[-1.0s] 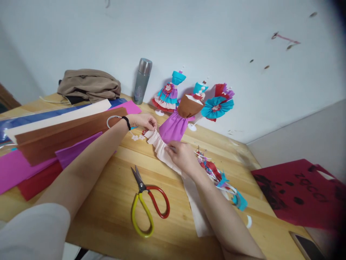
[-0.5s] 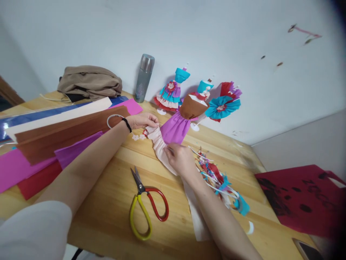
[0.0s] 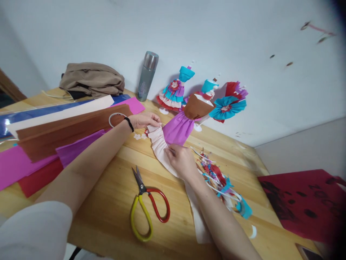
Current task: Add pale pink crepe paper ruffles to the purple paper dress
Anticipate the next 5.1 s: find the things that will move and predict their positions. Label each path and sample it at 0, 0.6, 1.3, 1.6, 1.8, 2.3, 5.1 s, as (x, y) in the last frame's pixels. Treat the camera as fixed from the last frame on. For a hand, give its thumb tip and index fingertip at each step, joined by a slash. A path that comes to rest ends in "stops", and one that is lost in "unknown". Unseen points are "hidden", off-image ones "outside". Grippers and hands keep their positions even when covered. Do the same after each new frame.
left hand: (162, 128)/(159, 126) (162, 127)/(160, 125) (165, 126)/(162, 125) (164, 127)/(161, 125) (164, 125)/(163, 126) (164, 120)/(165, 123) (162, 128)/(166, 124)
right hand: (167, 149)/(167, 153) (170, 148)/(169, 150) (167, 149)/(167, 152) (164, 151)/(165, 155) (164, 152)/(165, 156) (165, 151)/(167, 157) (176, 147)/(176, 152)

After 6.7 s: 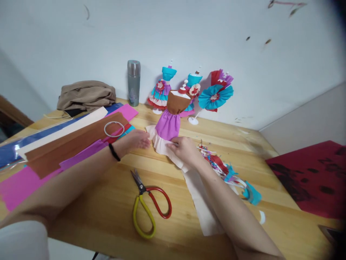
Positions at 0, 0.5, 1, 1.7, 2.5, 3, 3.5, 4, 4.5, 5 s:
pale pink crepe paper ruffle: (162, 146) (166, 150) (166, 148) (168, 143) (169, 137) (169, 138) (170, 141) (167, 139) (166, 138) (167, 142)
purple and brown paper dress on a mini mannequin: (171, 118) (171, 118) (171, 118) (177, 112) (191, 105) (182, 109) (179, 111) (178, 107) stops
left hand: (150, 134)/(150, 137) (149, 142)/(150, 141) (149, 142)/(151, 140) unknown
right hand: (170, 144)/(171, 150) (168, 145)/(173, 152) (181, 133)/(180, 131) (177, 106)/(178, 105) (197, 95)/(195, 94) (188, 105)/(185, 99) (182, 105)/(181, 102) (180, 100)/(180, 99) (178, 99)/(181, 102) (181, 97)/(181, 99)

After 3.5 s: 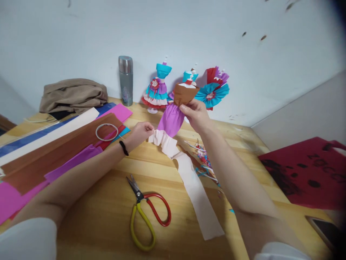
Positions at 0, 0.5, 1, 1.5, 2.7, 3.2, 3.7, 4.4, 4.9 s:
pale pink crepe paper ruffle: (167, 144) (163, 142) (163, 141) (164, 147) (162, 143) (158, 150) (155, 141) (153, 162) (155, 163)
purple and brown paper dress on a mini mannequin: (175, 113) (174, 108) (173, 108) (174, 107) (137, 173) (133, 176) (144, 163) (175, 118) (170, 121)
left hand: (153, 132)/(153, 132) (147, 136)/(148, 137) (144, 135)/(145, 137) (148, 149)/(149, 152) (154, 140)/(155, 141) (152, 143)/(152, 142) (150, 138)/(149, 139) (148, 160)/(144, 157) (149, 159)/(146, 156)
right hand: (178, 107)/(177, 103) (176, 101)/(176, 99) (174, 100)/(177, 103) (177, 98)/(177, 100) (166, 143)/(167, 128) (129, 194)/(118, 195) (132, 182)/(111, 165) (179, 108)/(171, 94) (172, 115)/(169, 100)

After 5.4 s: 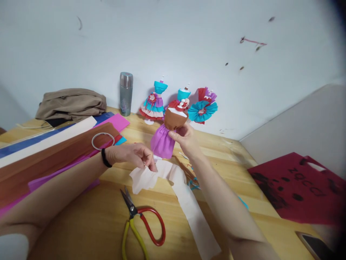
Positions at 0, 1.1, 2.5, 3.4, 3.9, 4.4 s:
pale pink crepe paper ruffle: (152, 173) (149, 171) (156, 161) (154, 161) stops
left hand: (146, 170)/(143, 168) (143, 162)/(140, 160) (145, 152)/(143, 151) (145, 148)/(144, 148) (148, 146)/(143, 147) (147, 145)/(144, 147)
right hand: (168, 133)/(170, 122) (162, 165)/(157, 156) (164, 163)/(164, 164) (164, 163)/(163, 165) (166, 161)/(165, 163) (165, 160)/(165, 164)

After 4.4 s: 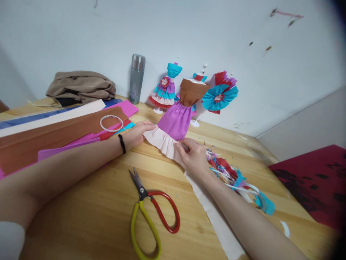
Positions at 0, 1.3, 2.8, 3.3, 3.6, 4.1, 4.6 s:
pale pink crepe paper ruffle: (164, 142) (166, 141) (164, 140) (164, 142) (164, 141) (160, 142) (156, 147)
right hand: (177, 144)/(177, 149) (182, 140)/(181, 142) (177, 143)/(177, 146) (175, 145)/(175, 147) (177, 144)/(177, 147) (165, 156)/(166, 160) (163, 159)/(164, 163)

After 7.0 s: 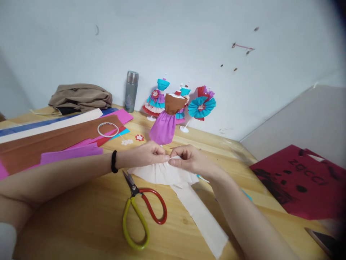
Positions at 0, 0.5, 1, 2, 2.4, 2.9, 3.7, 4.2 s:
pale pink crepe paper ruffle: (162, 173) (162, 169) (160, 159) (160, 152) (157, 150) (154, 149) (154, 148) (156, 150)
left hand: (171, 158)/(155, 160) (167, 153)/(158, 162) (151, 151)/(150, 153) (153, 145)/(150, 146) (152, 143)/(149, 144) (150, 141)/(148, 142) (151, 137)/(149, 141) (150, 136)/(149, 140)
right hand: (167, 161)/(175, 166) (170, 159)/(176, 164) (167, 153)/(170, 157) (171, 148)/(169, 150) (169, 148)/(168, 151) stops

